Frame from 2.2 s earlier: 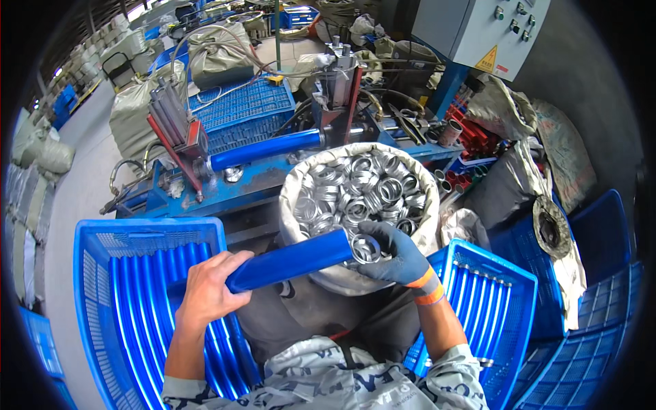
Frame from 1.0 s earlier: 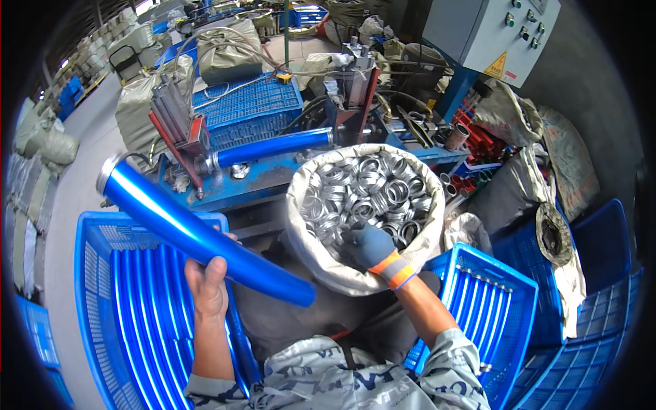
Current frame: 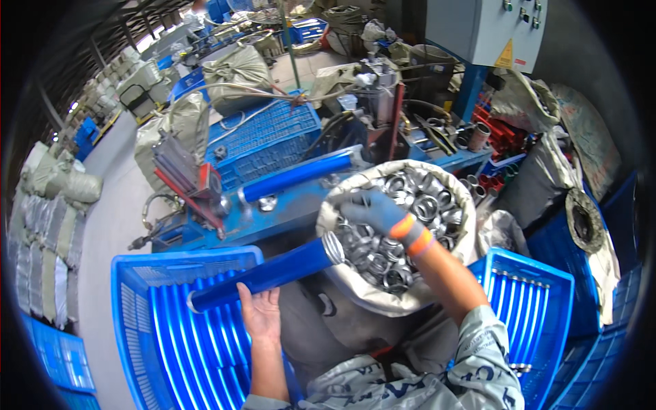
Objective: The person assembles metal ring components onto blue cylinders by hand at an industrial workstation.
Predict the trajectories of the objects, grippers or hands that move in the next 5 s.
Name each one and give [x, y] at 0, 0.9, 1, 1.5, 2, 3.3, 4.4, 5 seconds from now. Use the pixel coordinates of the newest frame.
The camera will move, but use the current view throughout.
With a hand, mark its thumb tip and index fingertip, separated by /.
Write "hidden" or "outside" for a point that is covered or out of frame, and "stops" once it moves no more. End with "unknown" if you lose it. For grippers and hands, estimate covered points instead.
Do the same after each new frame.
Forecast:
blue metal tube: [298, 174] [444, 88] [512, 121] [580, 311] [507, 326] [508, 320] hidden hidden
blue metal tube: [264, 277] [290, 170] [289, 171] [291, 167] [303, 172] stops
silver threaded ring: [193, 302] [225, 182] [231, 185] hidden hidden hidden [240, 201] [240, 201]
silver threaded ring: [332, 248] [360, 156] [351, 155] hidden hidden [359, 155] stops
silver threaded ring: hidden hidden hidden hidden hidden hidden [389, 242] [422, 258]
left hand: [239, 285]/[251, 268] [284, 166]/[289, 169] [287, 165]/[291, 170] [279, 170]/[289, 177] [257, 225]/[259, 223] [263, 386]/[254, 380] [240, 400]/[233, 399] [249, 400]/[255, 399]
right hand: [343, 214]/[333, 200] [437, 167]/[449, 119] [484, 215]/[497, 172] [544, 340]/[555, 331] [487, 345]/[504, 334] [497, 307]/[509, 298] [393, 255]/[395, 241] [449, 250]/[416, 251]

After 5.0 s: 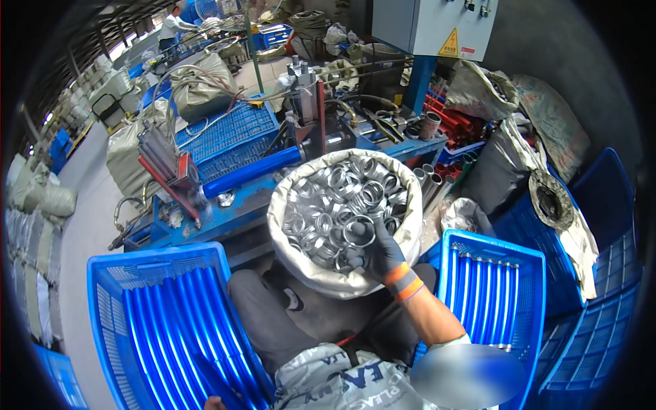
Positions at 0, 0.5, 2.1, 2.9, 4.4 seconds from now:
blue metal tube: [252, 171] [252, 171] [252, 171] [252, 171] [241, 81]
blue metal tube: [217, 387] [212, 345] [149, 293] [216, 259] [193, 178]
silver threaded ring: [195, 194] [195, 194] [195, 194] [195, 194] [180, 42]
silver threaded ring: [359, 231] hidden [96, 277] [161, 295] [148, 239]
silver threaded ring: hidden hidden hidden [316, 233] [293, 184]
left hand: [225, 396]/[232, 396] [232, 339]/[227, 324] [206, 302]/[196, 273] [213, 276]/[223, 261] [205, 220]/[213, 212]
right hand: [383, 221]/[353, 226] [383, 231]/[358, 217] [310, 221]/[316, 215] [322, 245]/[322, 235] [279, 125]/[283, 98]

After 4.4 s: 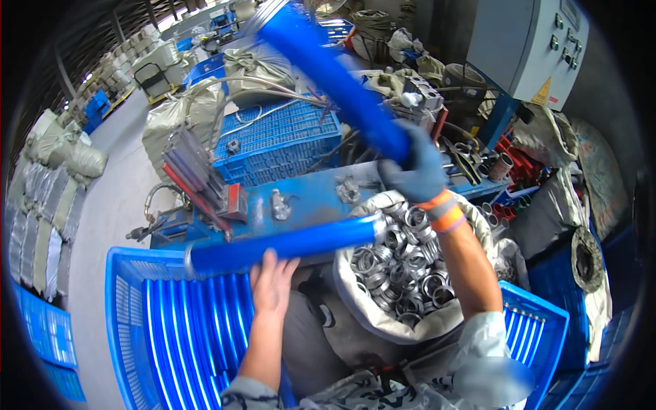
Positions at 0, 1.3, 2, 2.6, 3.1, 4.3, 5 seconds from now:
blue metal tube: [338, 87] [517, 353] [515, 365] [515, 365] hidden hidden hidden
blue metal tube: [285, 245] [334, 193] [316, 193] stops
blue metal tube: hidden hidden hidden hidden hidden [240, 294] [324, 340]
silver threaded ring: [264, 14] [547, 308] hidden hidden hidden hidden hidden
silver threaded ring: [190, 260] hidden hidden hidden hidden [254, 205] [254, 205]
silver threaded ring: [379, 228] hidden hidden hidden hidden [381, 181] [381, 181]
silver threaded ring: hidden hidden hidden hidden hidden [406, 296] [418, 320]
left hand: [267, 251]/[275, 239] [306, 201]/[306, 205] [280, 284]/[276, 276] [286, 291]/[281, 283] [313, 312]/[312, 307] [247, 321]/[232, 301] [324, 353]/[338, 320]
right hand: [384, 160]/[394, 126] [499, 377]/[516, 370] [514, 379]/[508, 381] [463, 399]/[456, 403] [451, 322]/[458, 302] [417, 305]/[409, 293] [415, 346]/[421, 285]

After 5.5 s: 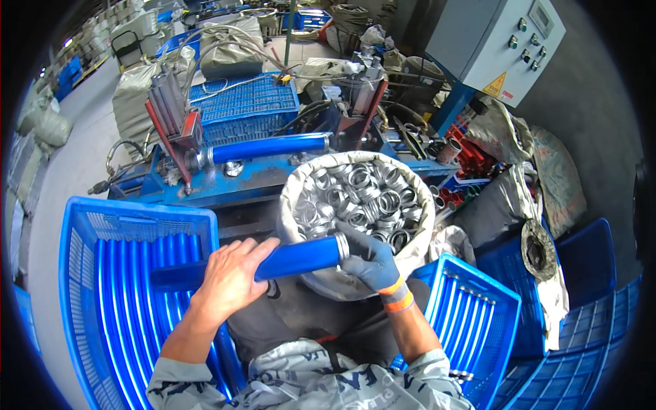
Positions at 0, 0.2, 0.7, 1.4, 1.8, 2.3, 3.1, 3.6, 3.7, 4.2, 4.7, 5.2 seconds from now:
blue metal tube: [270, 147] [270, 147] [270, 147] [270, 147] [270, 147] [252, 77] [521, 284] [467, 336] [457, 326] hidden hidden hidden
blue metal tube: [254, 264] [252, 262] [230, 242] [244, 218] [219, 191] [239, 170] [271, 149] [266, 147] stops
silver threaded ring: [210, 156] [210, 156] [210, 156] [210, 156] [210, 156] [184, 49] [570, 235] [488, 291] [476, 282] hidden hidden hidden
silver threaded ring: [341, 249] [326, 232] [131, 245] [144, 231] [150, 220] [162, 184] [206, 159] hidden hidden hidden [209, 157] [209, 157]
silver threaded ring: hidden hidden [350, 192] [334, 208] [283, 169] [310, 164] [327, 147] hidden hidden hidden hidden hidden
left hand: [263, 279]/[275, 242] [256, 276]/[256, 235] [191, 239]/[205, 224] [207, 222]/[215, 208] [184, 198]/[200, 191] [226, 171]/[230, 170] [267, 144]/[268, 155] [249, 150]/[251, 162] [239, 160]/[239, 167] [171, 281]/[163, 282] [184, 311]/[163, 317] [191, 312]/[171, 317]
right hand: [342, 265]/[340, 225] [346, 223]/[343, 195] [356, 199]/[347, 198] [339, 221]/[338, 190] [304, 143]/[302, 133] [304, 106]/[308, 85] [487, 313]/[502, 303] [453, 357]/[476, 350] [451, 350]/[468, 343] [465, 271]/[473, 254] [381, 232]/[381, 213] [388, 225]/[388, 219]

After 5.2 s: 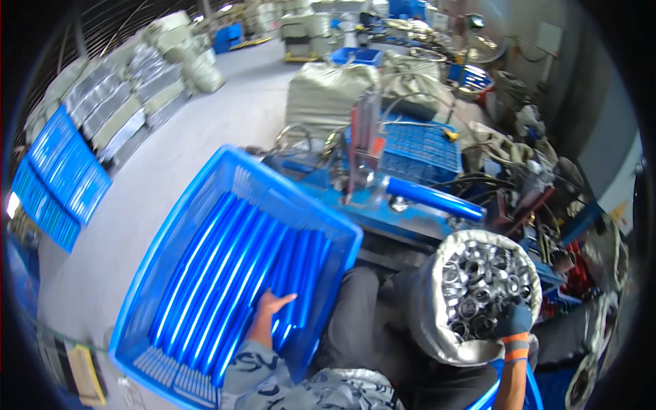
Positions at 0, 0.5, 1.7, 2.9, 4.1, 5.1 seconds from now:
blue metal tube: [436, 198] [436, 198] [436, 198] [436, 198] [617, 252] outside
blue metal tube: [275, 282] [384, 231] [451, 265] [428, 271] [435, 194] [440, 199]
silver threaded ring: [383, 184] [383, 184] [383, 184] [383, 184] hidden [531, 408]
silver threaded ring: hidden [494, 311] [472, 230] [332, 225] [367, 174] hidden
silver threaded ring: hidden hidden hidden [500, 302] [498, 212] hidden
left hand: [297, 297]/[271, 289] [367, 262]/[364, 237] [428, 301]/[433, 264] [412, 263]/[418, 256] [439, 189]/[434, 194] [351, 224]/[345, 217]
right hand: [506, 314]/[508, 309] [520, 322]/[510, 294] [512, 303]/[520, 288] [488, 314]/[497, 287] [571, 300]/[595, 283] outside

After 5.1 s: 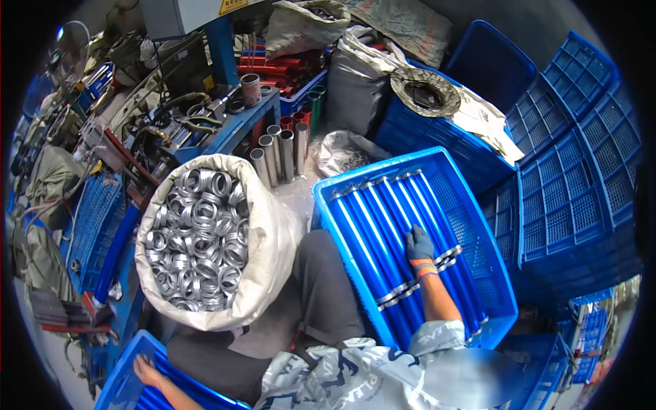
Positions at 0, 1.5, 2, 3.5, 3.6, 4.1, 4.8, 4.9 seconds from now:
blue metal tube: [116, 254] [116, 254] [116, 254] [116, 254] [116, 254] [121, 253] [312, 85] [325, 101]
blue metal tube: hidden [170, 373] [176, 376] [152, 358] [146, 363] [136, 373] [111, 266] [114, 264]
silver threaded ring: hidden [89, 321] [89, 321] [89, 321] [89, 321] [95, 305] [211, 41] outside
silver threaded ring: hidden [121, 225] [121, 225] [121, 225] [121, 225] [143, 204] [299, 199] [327, 209]
silver threaded ring: hidden [197, 314] [198, 316] outside outside outside [94, 322] [97, 319]
silver threaded ring: hidden hidden hidden [181, 305] [169, 304] [147, 312] [135, 212] [140, 212]
left hand: [136, 358]/[132, 358] [181, 391]/[154, 363] [187, 390]/[161, 361] [144, 376]/[140, 358] [136, 382]/[134, 361] [134, 395]/[133, 377] [105, 264]/[112, 264] [107, 265]/[116, 266]
right hand: [407, 235]/[413, 226] [216, 333]/[177, 284] [211, 332]/[187, 292] [189, 318]/[169, 287] [151, 297]/[137, 270] [128, 239]/[118, 230] [308, 162]/[305, 129] [332, 175]/[329, 141]

